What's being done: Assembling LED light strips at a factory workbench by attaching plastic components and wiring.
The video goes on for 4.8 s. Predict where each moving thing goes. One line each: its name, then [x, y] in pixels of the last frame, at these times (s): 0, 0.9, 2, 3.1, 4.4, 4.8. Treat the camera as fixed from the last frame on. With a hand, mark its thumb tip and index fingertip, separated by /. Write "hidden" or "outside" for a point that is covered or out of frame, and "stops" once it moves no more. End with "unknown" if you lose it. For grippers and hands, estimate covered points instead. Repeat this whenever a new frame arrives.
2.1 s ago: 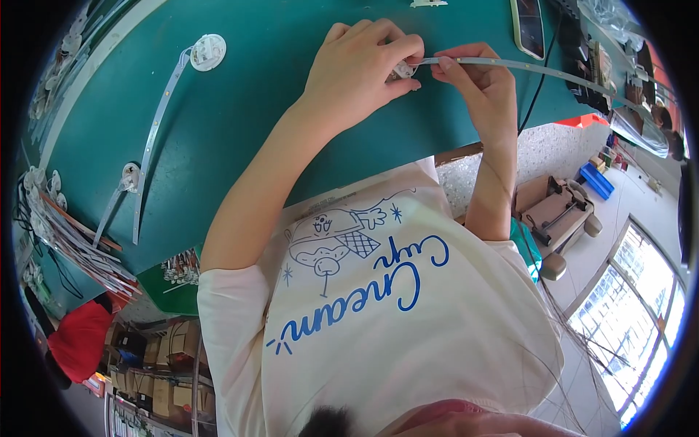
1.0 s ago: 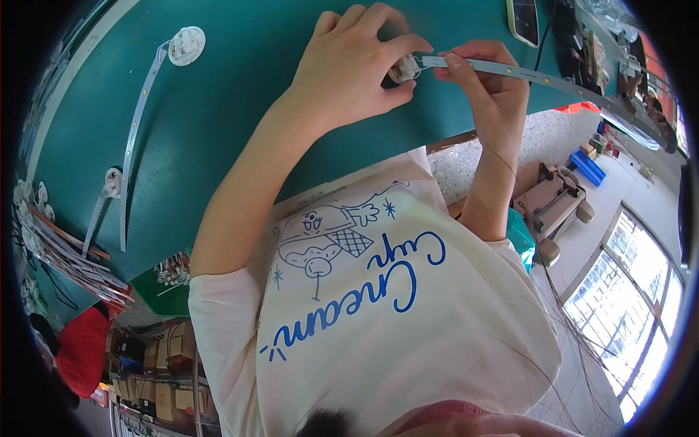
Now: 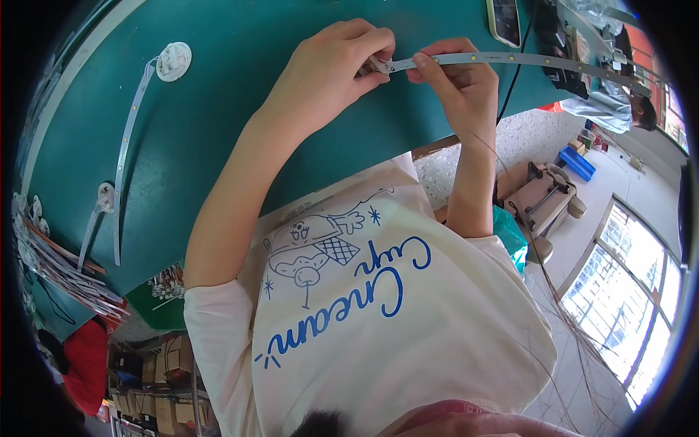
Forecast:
LED strip with round white base: [502, 58] [503, 36] [515, 24] hidden hidden hidden
LED strip with round white base: [124, 145] [124, 145] [124, 145] hidden [462, 18] [493, 8]
left hand: [381, 76]/[378, 58] [386, 72]/[377, 33] [328, 53]/[338, 2] unknown
right hand: [415, 59]/[420, 53] [406, 53]/[409, 46] [385, 47]/[392, 41] [263, 207]/[185, 125] [382, 20]/[381, 14] [380, 23]/[382, 15]

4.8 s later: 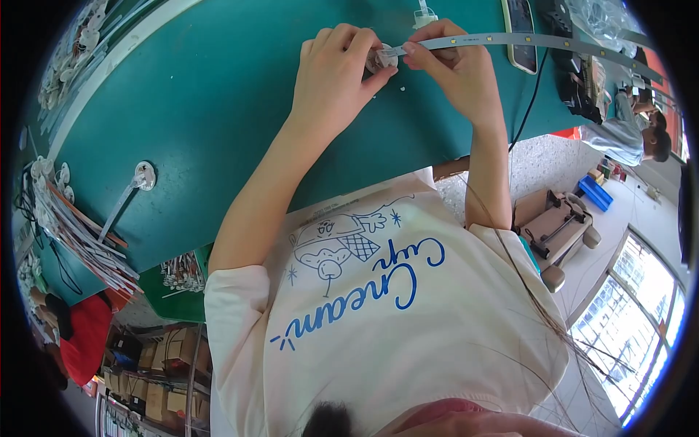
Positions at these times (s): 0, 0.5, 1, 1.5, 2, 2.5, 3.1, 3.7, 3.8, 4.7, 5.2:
LED strip with round white base: [508, 38] [508, 33] [468, 20] outside hidden hidden hidden hidden hidden hidden hidden
LED strip with round white base: [120, 203] [120, 203] [120, 203] [120, 203] [120, 203] [119, 204] [331, 182] [488, 26] [487, 25] [513, 58] [519, 107]
left hand: [389, 69]/[374, 48] [388, 69]/[376, 47] [385, 70]/[382, 43] outside [140, 165]/[136, 136] [118, 188]/[114, 155] unknown
right hand: [410, 48]/[413, 41] [399, 52]/[411, 43] [386, 44]/[397, 37] [372, 53]/[386, 36] [376, 59]/[379, 50] [377, 60]/[378, 51] [277, 185]/[247, 44] [444, 32]/[420, 25] [439, 33]/[418, 27] [434, 53]/[426, 48] [438, 88]/[435, 83]

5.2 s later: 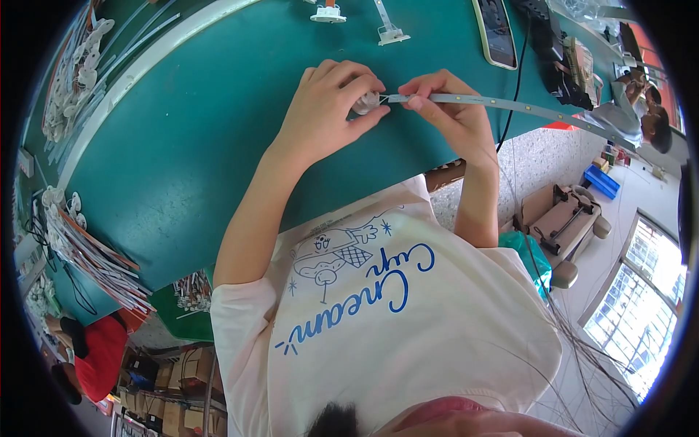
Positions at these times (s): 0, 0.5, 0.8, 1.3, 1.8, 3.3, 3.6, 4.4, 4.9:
LED strip with round white base: [497, 103] [495, 86] [498, 80] [492, 89] [495, 55] [504, 78] [499, 67] [495, 46] [420, 37]
left hand: [373, 109]/[378, 94] [380, 110]/[371, 91] [382, 106]/[376, 87] [375, 88]/[373, 74] [375, 88]/[372, 74] [381, 90]/[374, 71] unknown
right hand: [415, 96]/[413, 91] [409, 79]/[406, 69] [409, 79]/[406, 74] [411, 71]/[407, 67] [406, 60]/[410, 58] [400, 78]/[408, 71] [406, 69]/[411, 64] [398, 68]/[408, 64] [387, 65]/[397, 51]

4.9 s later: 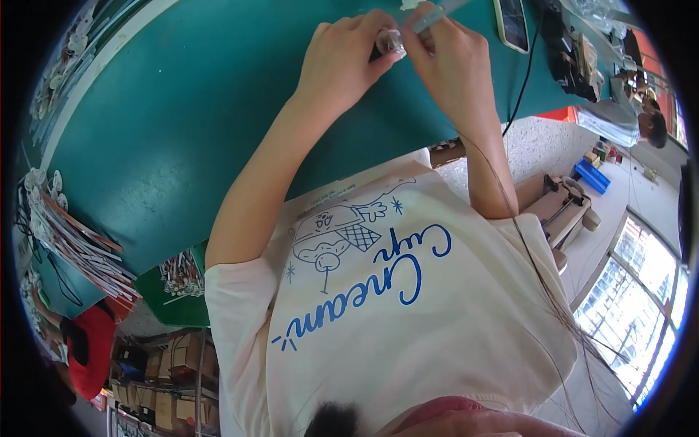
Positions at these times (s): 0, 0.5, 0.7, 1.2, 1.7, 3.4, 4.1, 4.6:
LED strip with round white base: [446, 8] outside outside outside hidden hidden hidden hidden
LED strip with round white base: hidden hidden hidden hidden hidden hidden [485, 15] [498, 56]
left hand: [395, 56]/[391, 29] [389, 50]/[384, 27] [384, 50]/[384, 28] [355, 33]/[353, 24] unknown
right hand: [407, 32]/[418, 19] [400, 25]/[406, 19] [395, 28]/[404, 23] [375, 47]/[399, 18] [372, 55]/[388, 26] outside [368, 20]/[355, 20] [398, 35]/[397, 27]

